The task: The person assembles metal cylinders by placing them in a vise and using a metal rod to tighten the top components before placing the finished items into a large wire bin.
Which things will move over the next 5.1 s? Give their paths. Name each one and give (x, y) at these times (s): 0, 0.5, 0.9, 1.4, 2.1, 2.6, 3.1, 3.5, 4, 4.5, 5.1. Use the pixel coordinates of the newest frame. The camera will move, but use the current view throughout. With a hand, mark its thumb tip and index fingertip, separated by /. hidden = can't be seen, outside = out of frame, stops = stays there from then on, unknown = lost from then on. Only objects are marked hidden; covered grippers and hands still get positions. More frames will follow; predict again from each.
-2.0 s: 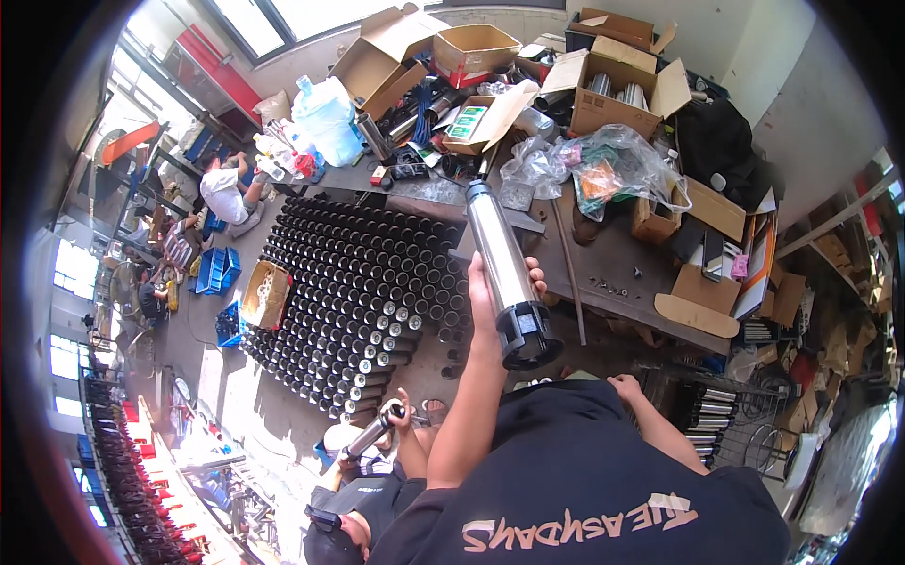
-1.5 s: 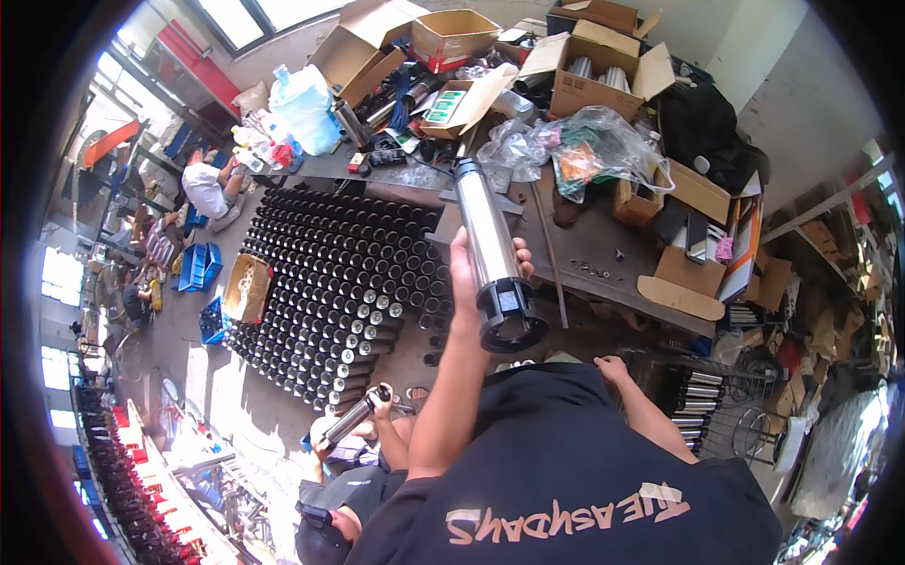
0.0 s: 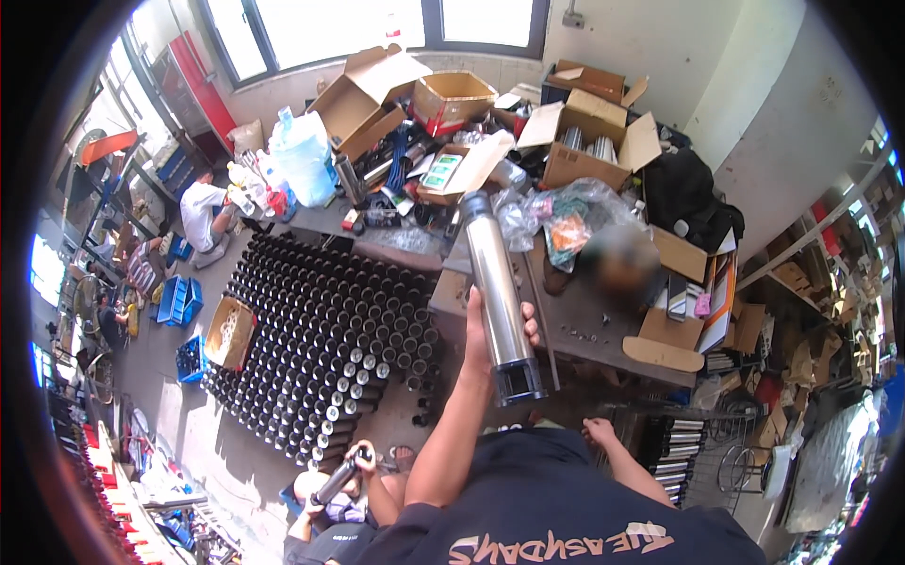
steel cylinder with black end caps: (496, 294) (484, 305) (565, 330) (668, 442) (673, 477) hidden hidden hidden hidden hidden hidden
steel cylinder with black end caps: hidden hidden hidden hidden hidden hidden (413, 413) (439, 453) (447, 270) (452, 224) (467, 252)
long metal rod: (543, 322) (543, 322) (543, 322) (543, 322) (543, 322) (543, 322) (552, 320) (559, 318) (584, 327) (581, 320) (502, 264)
left hand: (467, 286)/(518, 283) (462, 292)/(508, 313) (557, 356)/(583, 342) (659, 438)/(654, 433) (524, 450)/(511, 447) (453, 435)/(436, 432) (435, 427)/(424, 424) (446, 520)/(435, 515) (434, 245)/(421, 244) (472, 207)/(435, 209) (491, 251)/(481, 222)
right hand: (584, 419)/(583, 426) (573, 432)/(575, 438) (575, 407)/(566, 404) (643, 458)/(634, 462) (661, 468)/(660, 472) (612, 413)/(608, 415) (558, 364)/(558, 370) (591, 388)/(593, 396) (616, 389)/(625, 402) (618, 405)/(624, 417) (572, 396)/(568, 361)

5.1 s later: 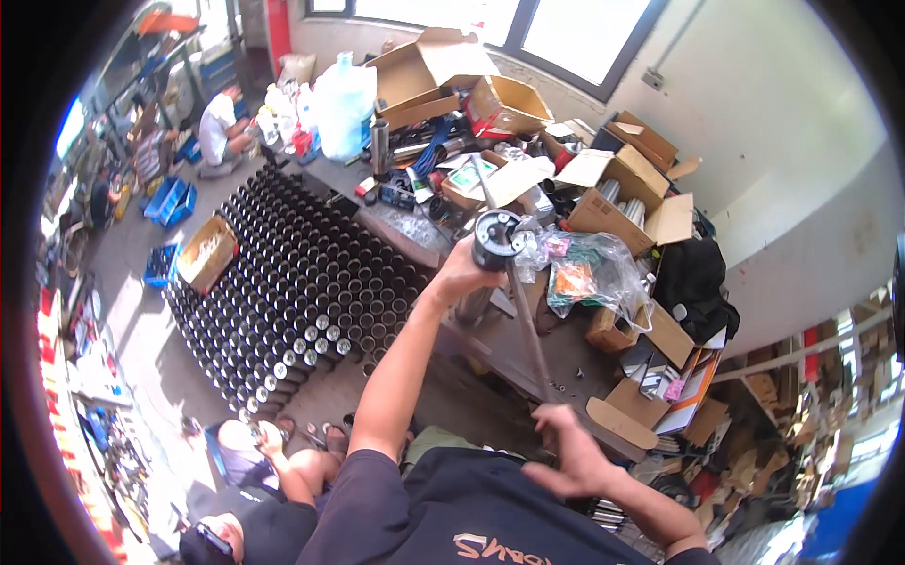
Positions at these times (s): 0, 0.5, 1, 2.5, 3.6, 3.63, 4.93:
steel cylinder with black end caps: (484, 275) (449, 248) (449, 248) (449, 248) (449, 248) (449, 248) (470, 271)
long metal rod: (520, 304) (458, 226) (504, 199) (431, 273) (530, 263) (529, 261) (636, 355)
left hand: (504, 281)/(504, 247) (556, 243)/(560, 248) (446, 246)/(437, 242) (369, 344)/(381, 371) (461, 205)/(451, 191) (465, 210)/(450, 192) (437, 289)/(448, 257)
right hand: (539, 452)/(548, 418) (306, 237)/(298, 232) (561, 154)/(570, 156) (508, 199)/(518, 175) (613, 344)/(625, 347) (612, 346)/(624, 348) (697, 403)/(699, 418)

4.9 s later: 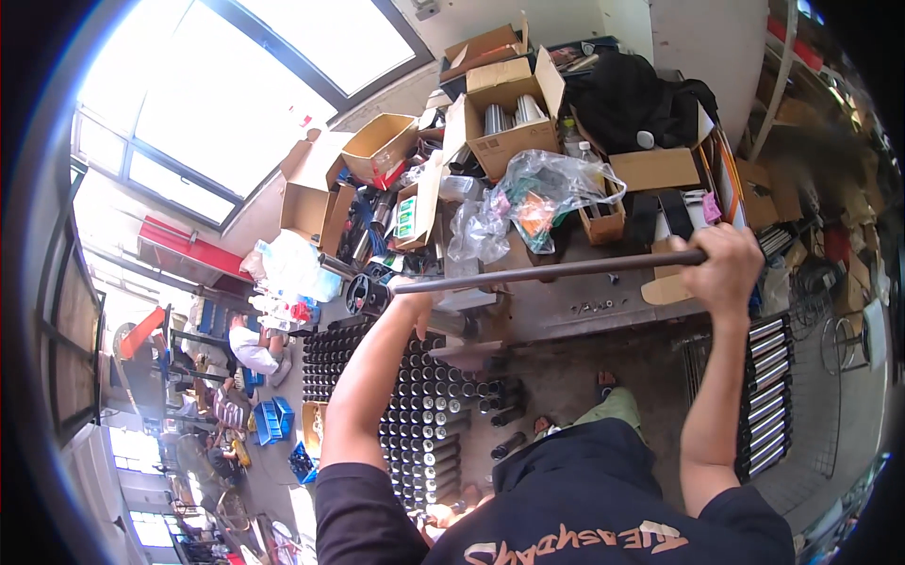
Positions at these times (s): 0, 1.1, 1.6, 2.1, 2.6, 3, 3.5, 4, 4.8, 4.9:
steel cylinder with black end caps: (417, 314) (429, 379) (439, 375) (423, 337) (411, 312) (412, 317) (412, 317) (412, 317) (391, 318) (383, 314)
long metal rod: (552, 271) (506, 343) (487, 342) (414, 317) (427, 238) (400, 274) (414, 272) (373, 301) (510, 322) (510, 320)
left hand: (418, 340)/(409, 312) (419, 363)/(461, 353) (430, 359)/(471, 350) (422, 326)/(433, 314) (404, 305)/(425, 296) (327, 314)/(338, 308) (326, 297)/(336, 302) (368, 321)/(382, 304) (364, 338)/(410, 305) (361, 336)/(407, 304)
right hand: (684, 241)/(701, 253) (625, 361)/(632, 370) (628, 364)/(647, 380) (629, 320)/(646, 322) (550, 167)/(562, 154) (526, 192)/(531, 177) (539, 179)/(537, 165) (536, 202)/(536, 198) (612, 360)/(624, 368) (604, 355)/(615, 364)

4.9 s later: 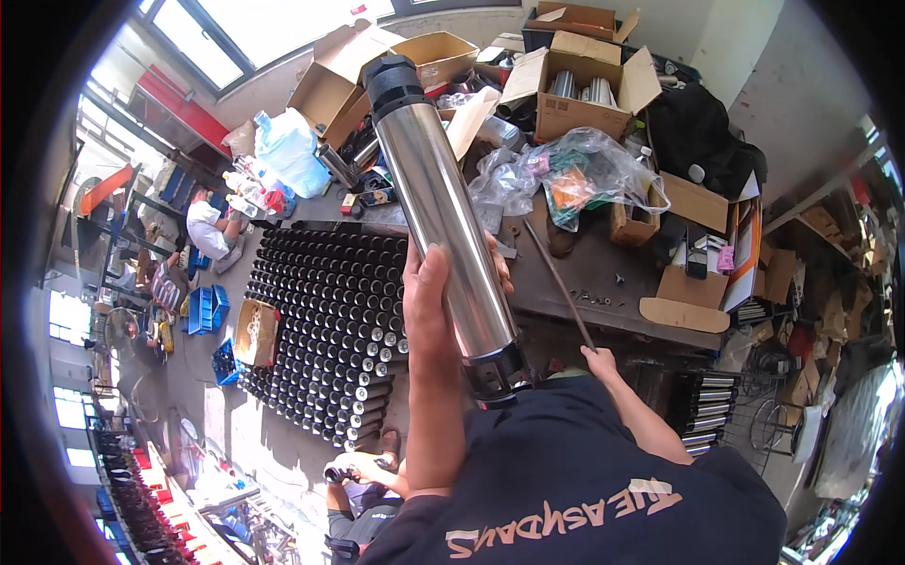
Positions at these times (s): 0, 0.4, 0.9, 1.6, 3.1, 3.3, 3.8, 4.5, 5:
steel cylinder with black end caps: (444, 229) (457, 254) (432, 274) (431, 293) (425, 276) (536, 310) (685, 441) (699, 441) hidden
long metal rod: (560, 287) (547, 293) (539, 296) stops
left hand: (418, 248)/(478, 228) (424, 289)/(501, 259) (385, 295)/(443, 259) (390, 291)/(449, 269) (407, 287)/(464, 295) (517, 316)/(545, 321) (659, 432)/(655, 425) (530, 441)/(523, 443) (476, 399)/(460, 400)
right hand: (582, 347)/(588, 359) (559, 333)/(558, 343) (576, 334)/(575, 341) (597, 371)/(600, 373) (585, 391)/(589, 391) (551, 392)/(553, 371) (656, 447)/(650, 452) (683, 439)/(686, 444) (610, 358)/(614, 355)

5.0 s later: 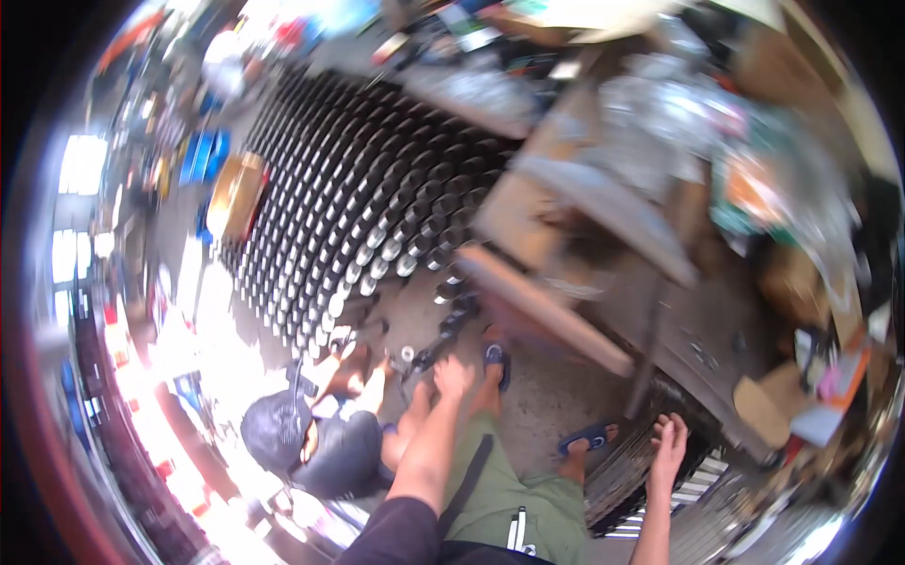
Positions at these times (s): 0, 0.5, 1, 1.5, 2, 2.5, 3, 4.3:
steel cylinder with black end caps: hidden (445, 354) (345, 527) (571, 158) (609, 96) (656, 200) (607, 226) (607, 226)
long metal rod: (649, 346) (684, 330) (717, 313) (761, 419) (749, 437) (815, 433) hidden outside
left hand: (472, 368)/(452, 360) (448, 370)/(445, 372) outside/(316, 494) outside (792, 149)/(663, 5) (753, 268)/(743, 140) (715, 209)/(542, 171) (245, 132)/(217, 142)
right hand: (669, 424)/(672, 414) (658, 373)/(658, 376) (692, 381)/(688, 401) (698, 480)/(693, 489) (677, 512)/(673, 520) (771, 498)/(771, 504) outside unknown

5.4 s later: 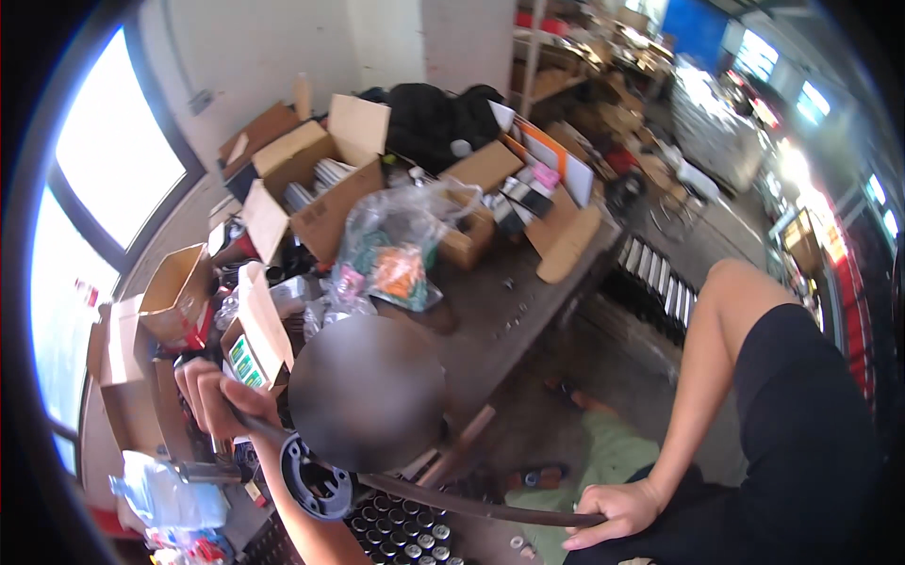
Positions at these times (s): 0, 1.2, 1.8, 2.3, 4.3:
steel cylinder with black end caps: (332, 466) (332, 466) (332, 466) (332, 466) (557, 462)
long metal rod: (403, 489) (304, 410) (303, 494) (397, 382) (505, 310)
left hand: (224, 371)/(232, 386) (407, 540)/(418, 550) (259, 497)/(237, 518) (274, 463)/(255, 465) (487, 497)/(544, 426)
right hand: (568, 546)/(600, 533) (237, 295)/(230, 279) (468, 223)/(463, 201) (550, 252)/(545, 231) (536, 346)/(543, 351)

